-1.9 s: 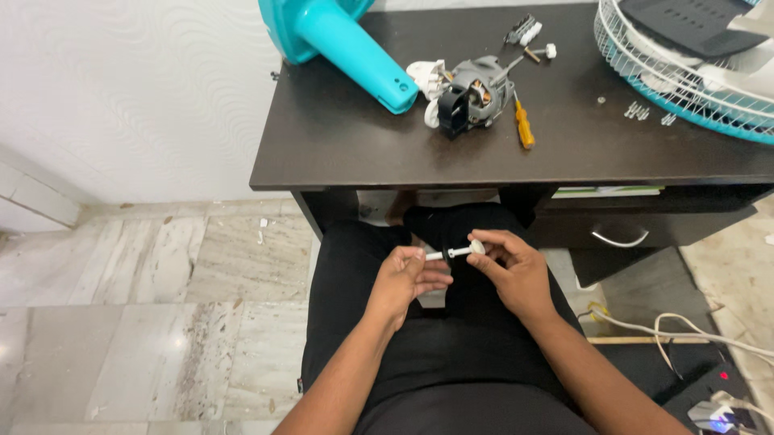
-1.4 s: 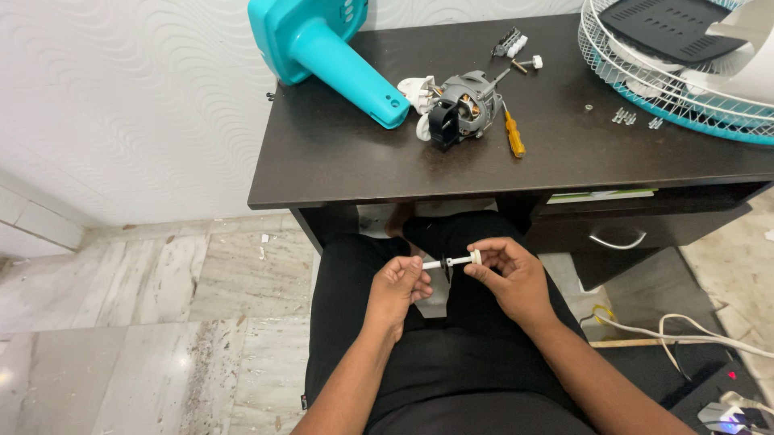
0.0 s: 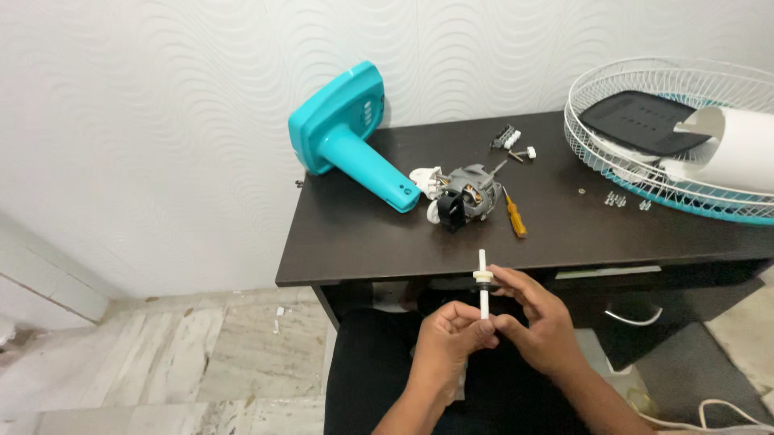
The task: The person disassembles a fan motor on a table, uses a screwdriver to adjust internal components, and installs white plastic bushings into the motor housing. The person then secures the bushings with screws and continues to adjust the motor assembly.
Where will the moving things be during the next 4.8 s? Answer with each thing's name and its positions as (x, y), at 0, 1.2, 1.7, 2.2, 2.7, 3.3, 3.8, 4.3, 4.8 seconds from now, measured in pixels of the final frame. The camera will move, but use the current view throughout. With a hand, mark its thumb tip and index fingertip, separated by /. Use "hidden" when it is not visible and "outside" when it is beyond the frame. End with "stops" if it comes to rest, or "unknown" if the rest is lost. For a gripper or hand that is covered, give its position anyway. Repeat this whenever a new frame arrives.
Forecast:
white plastic oscillation pin with gear: (484, 288) (473, 225) (475, 221) (470, 219) stops
yellow-handled screwdriver: (514, 215) (514, 215) (514, 215) (514, 215) (514, 215) (520, 219) (532, 218) (525, 220) (525, 220)
left hand: (491, 317)/(486, 319) (434, 214)/(427, 186) (432, 212)/(430, 195) (458, 228)/(444, 194) (454, 222)/(442, 195) (455, 224)/(444, 197) (458, 220)/(458, 187) (461, 222)/(453, 188) (462, 218)/(449, 183)
right hand: (493, 322)/(494, 267) (481, 240)/(472, 214) (491, 228)/(478, 208) (483, 237)/(477, 213) (466, 241)/(461, 213) (520, 228)/(531, 211) (530, 220)/(538, 211) (667, 220)/(671, 214) (640, 214)/(639, 197)

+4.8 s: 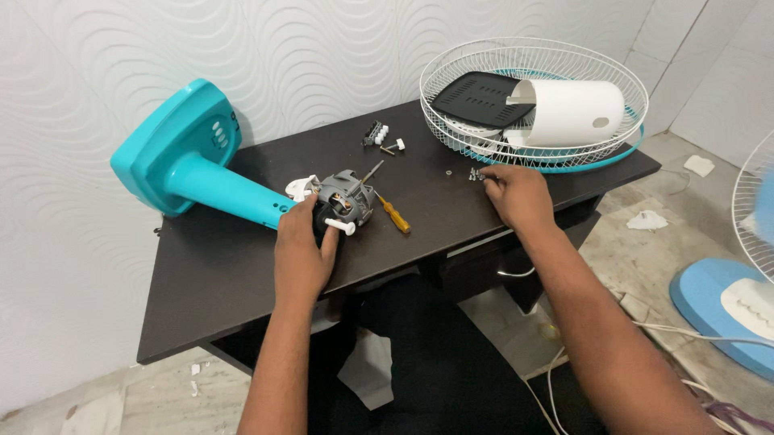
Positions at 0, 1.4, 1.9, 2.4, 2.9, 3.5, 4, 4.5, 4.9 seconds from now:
small silver screw: hidden hidden (525, 167) (430, 225) (343, 212) (330, 217) (333, 232) (335, 247) (336, 247)
right hand: (487, 184)/(483, 170) (470, 179)/(471, 172) (534, 162)/(531, 168) (431, 225)/(433, 221) (348, 217)/(344, 206) (334, 223)/(332, 212) (354, 198)/(352, 193) (340, 250)/(337, 241) (340, 253)/(343, 246)

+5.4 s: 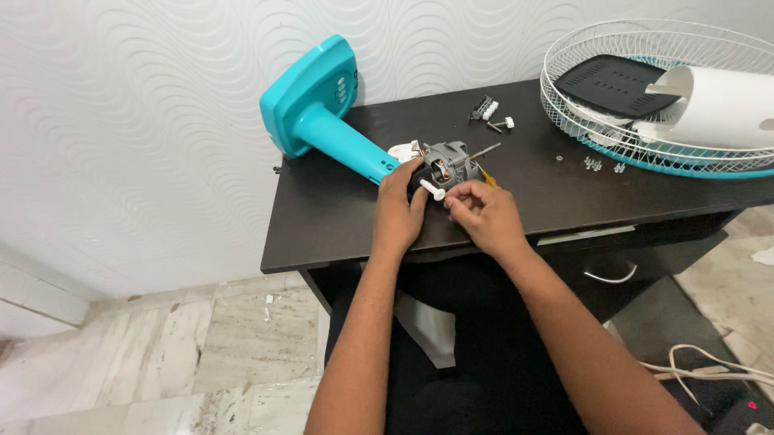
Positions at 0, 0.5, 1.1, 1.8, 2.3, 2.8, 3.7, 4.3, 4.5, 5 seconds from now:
small silver screw: (446, 199) (431, 172) (434, 171) hidden hidden hidden hidden hidden hidden hidden
right hand: (447, 200)/(446, 197) (435, 178)/(436, 171) (438, 175)/(439, 168) (434, 180)/(437, 170) (435, 181)/(441, 174) (438, 181)/(440, 173) (439, 185)/(437, 174) stops

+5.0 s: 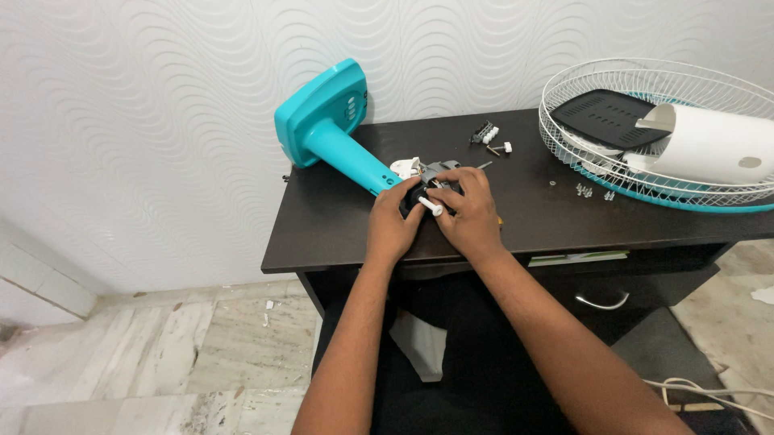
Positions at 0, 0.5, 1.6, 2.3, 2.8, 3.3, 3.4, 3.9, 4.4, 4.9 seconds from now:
right hand: (433, 201)/(430, 191) (429, 202)/(429, 192) (435, 204)/(427, 193) (434, 201)/(430, 192) (432, 205)/(429, 192) (434, 205)/(429, 192) (433, 206)/(428, 193) (433, 207)/(428, 193) (441, 210)/(426, 193) (453, 213)/(433, 194)

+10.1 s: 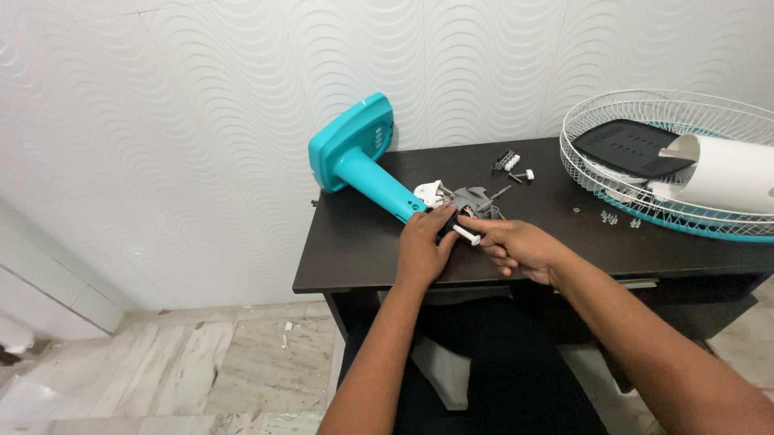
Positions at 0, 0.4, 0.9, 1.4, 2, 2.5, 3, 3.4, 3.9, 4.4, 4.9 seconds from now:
yellow-handled screwdriver: (509, 225) (509, 225) (513, 235) (523, 215) (498, 220) (508, 217) (507, 220) (504, 221) (506, 221) (502, 233) (501, 233)
right hand: (487, 242)/(463, 222) (488, 245)/(462, 221) (523, 230)/(527, 229) (523, 226)/(533, 225) (490, 219)/(490, 216) (502, 217)/(499, 211) (501, 222)/(496, 215) (496, 223)/(494, 215) (498, 223)/(497, 218) (493, 223)/(497, 239) (497, 227)/(504, 228)

